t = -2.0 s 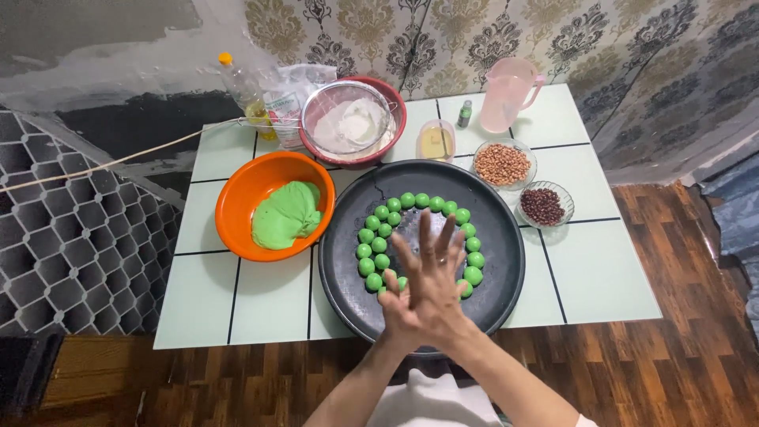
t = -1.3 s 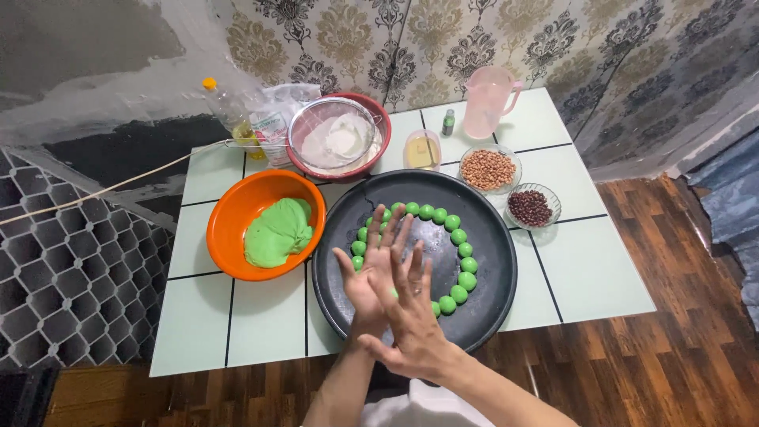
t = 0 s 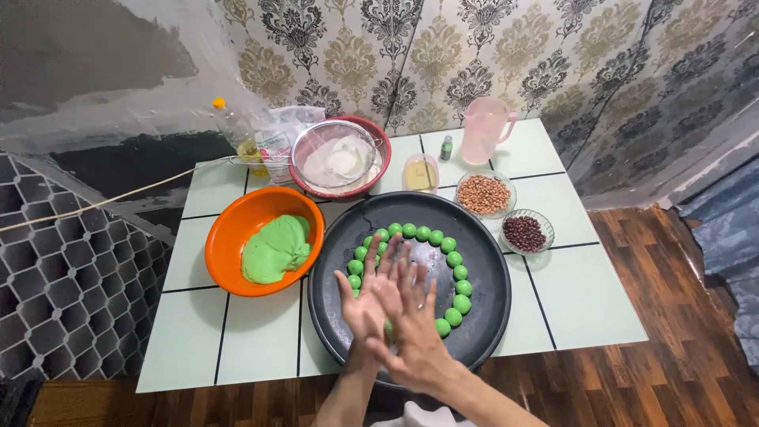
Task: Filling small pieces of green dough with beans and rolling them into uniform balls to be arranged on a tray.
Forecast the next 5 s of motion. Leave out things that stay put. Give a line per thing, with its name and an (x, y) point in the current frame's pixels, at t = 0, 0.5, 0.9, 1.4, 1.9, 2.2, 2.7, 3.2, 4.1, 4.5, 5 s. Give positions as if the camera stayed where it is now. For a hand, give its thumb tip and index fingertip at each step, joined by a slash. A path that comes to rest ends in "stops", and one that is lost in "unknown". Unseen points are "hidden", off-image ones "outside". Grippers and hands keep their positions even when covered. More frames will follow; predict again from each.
left hand: (334, 273)/(378, 234) (340, 272)/(378, 237) (327, 272)/(374, 235) (322, 274)/(365, 234) (331, 273)/(364, 235) (364, 294)/(406, 269) (366, 290)/(410, 265) (354, 285)/(402, 257) (365, 288)/(412, 262) (346, 282)/(391, 246) (377, 291)/(411, 256)
right hand: (364, 339)/(371, 279) (358, 359)/(352, 297) (370, 319)/(384, 263) (364, 327)/(368, 280) (356, 343)/(358, 289) (378, 291)/(390, 243) (382, 291)/(392, 242) (383, 289)/(396, 239) (379, 280)/(393, 231) (362, 309)/(366, 258) (373, 291)/(379, 239)

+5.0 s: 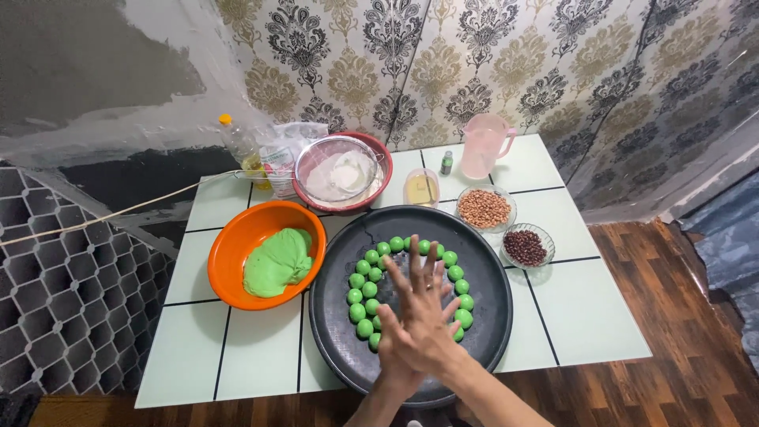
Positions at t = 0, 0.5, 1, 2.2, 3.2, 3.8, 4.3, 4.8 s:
left hand: (382, 305)/(416, 270) (381, 301)/(421, 271) (372, 298)/(410, 273) (326, 285)/(367, 247) (328, 287)/(367, 249) (355, 290)/(393, 256) (359, 288)/(397, 256) (363, 310)/(396, 264)
right hand: (378, 305)/(385, 254) (381, 305)/(392, 254) (382, 302)/(389, 254) (360, 360)/(363, 301) (358, 360)/(359, 307) (359, 357)/(358, 299) (361, 358)/(356, 307) (358, 352)/(356, 294)

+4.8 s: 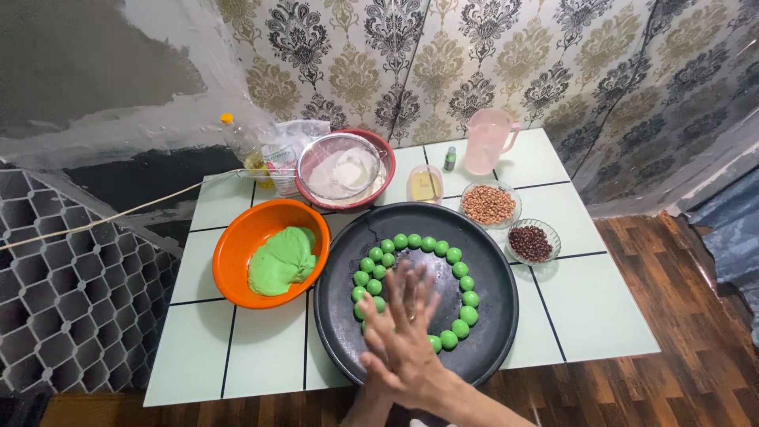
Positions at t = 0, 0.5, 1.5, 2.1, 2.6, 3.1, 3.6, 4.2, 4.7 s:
small green dough ball: hidden hidden hidden (395, 321) (397, 320) (396, 324) (399, 320) (381, 337) (379, 339)
left hand: (367, 311)/(400, 265) (372, 306)/(420, 272) (374, 309)/(411, 279) (328, 303)/(375, 259) (332, 297)/(376, 256) (334, 292)/(375, 257) (332, 300)/(378, 258) (320, 292)/(359, 249) (320, 291)/(359, 247)
right hand: (362, 354)/(360, 295) (364, 361)/(357, 312) (370, 313)/(385, 262) (372, 314)/(387, 260) (376, 319)/(390, 269) (378, 317)/(385, 270) (384, 314)/(392, 265) (361, 344)/(361, 297) (360, 344)/(360, 297)

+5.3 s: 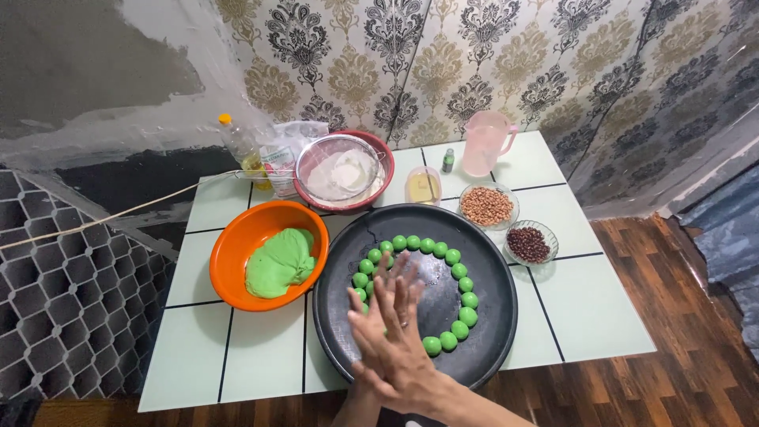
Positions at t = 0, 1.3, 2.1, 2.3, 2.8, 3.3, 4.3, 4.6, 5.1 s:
small green dough ball: hidden (385, 329) (388, 318) (372, 312) (369, 307) (375, 313) (389, 325) (386, 317) (392, 324)
left hand: (344, 289)/(385, 251) (323, 285)/(366, 244) (342, 280)/(388, 252) (332, 275)/(372, 248) (321, 273)/(358, 247) (352, 297)/(376, 254) (361, 276)/(404, 250) (353, 271)/(386, 252) (340, 279)/(374, 245)
right hand: (352, 363)/(347, 311) (365, 336)/(367, 287) (423, 271)/(420, 229) (417, 281)/(411, 261) (385, 326)/(375, 302) (376, 302)/(373, 259) (399, 299)/(400, 298) (398, 291)/(404, 292) (359, 358)/(351, 298)

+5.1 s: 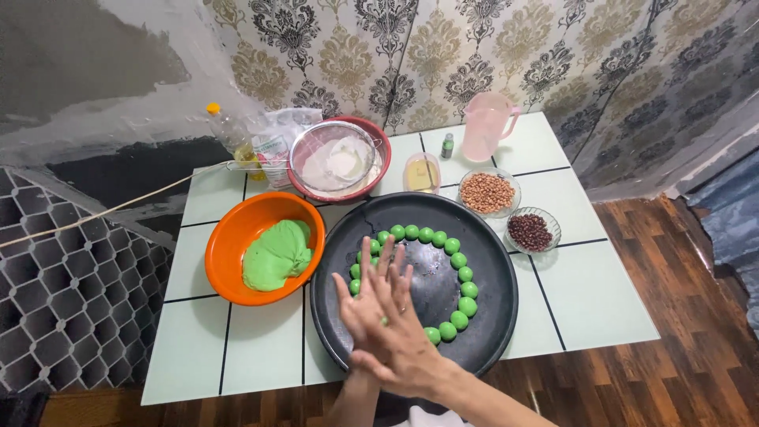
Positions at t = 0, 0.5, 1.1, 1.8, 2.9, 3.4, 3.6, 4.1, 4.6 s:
small green dough ball: (384, 320) (391, 317) (400, 312) hidden hidden (386, 309) (394, 317) (380, 307) (396, 301)
left hand: (332, 274)/(366, 238) (354, 278)/(388, 242) (381, 282)/(428, 257) (348, 266)/(383, 235) (330, 275)/(374, 241) (339, 268)/(374, 240) (348, 272)/(393, 250) (342, 271)/(377, 250) (351, 267)/(374, 243)
right hand: (349, 359)/(340, 297) (359, 333)/(349, 287) (381, 278)/(384, 271) (348, 346)/(349, 277) (377, 293)/(377, 249) (367, 314)/(365, 268) (389, 272)/(388, 266) (392, 310)/(380, 288) (395, 316)/(394, 286)

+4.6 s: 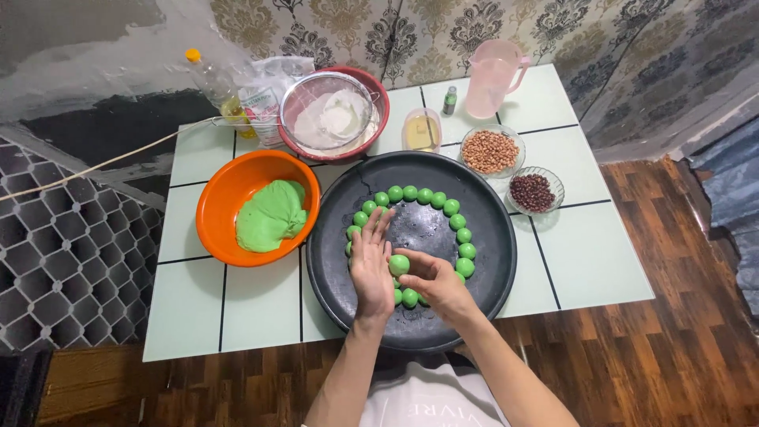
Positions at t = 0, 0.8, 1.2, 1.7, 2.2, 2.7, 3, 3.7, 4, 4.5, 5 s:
small green dough ball: (398, 264) (412, 277) (411, 278) (409, 279) (409, 279) hidden hidden hidden hidden hidden hidden
left hand: (352, 230)/(376, 205) (345, 247)/(353, 237) (340, 253)/(348, 243) (346, 276)/(355, 268) (293, 244)/(287, 238) (294, 232)/(311, 208) (298, 226)/(306, 212) (294, 223)/(292, 212) (274, 210)/(285, 198) (280, 212)/(274, 205) (251, 197)/(265, 183)
right hand: (397, 280)/(396, 249) (410, 287)/(404, 270) (413, 284)/(405, 268) (412, 278)/(411, 268) (358, 244)/(348, 232) (312, 242)/(308, 236) (309, 235)/(303, 227) (303, 244)/(301, 232) (299, 240)/(292, 205) (280, 223)/(275, 206) (285, 211)/(289, 215)

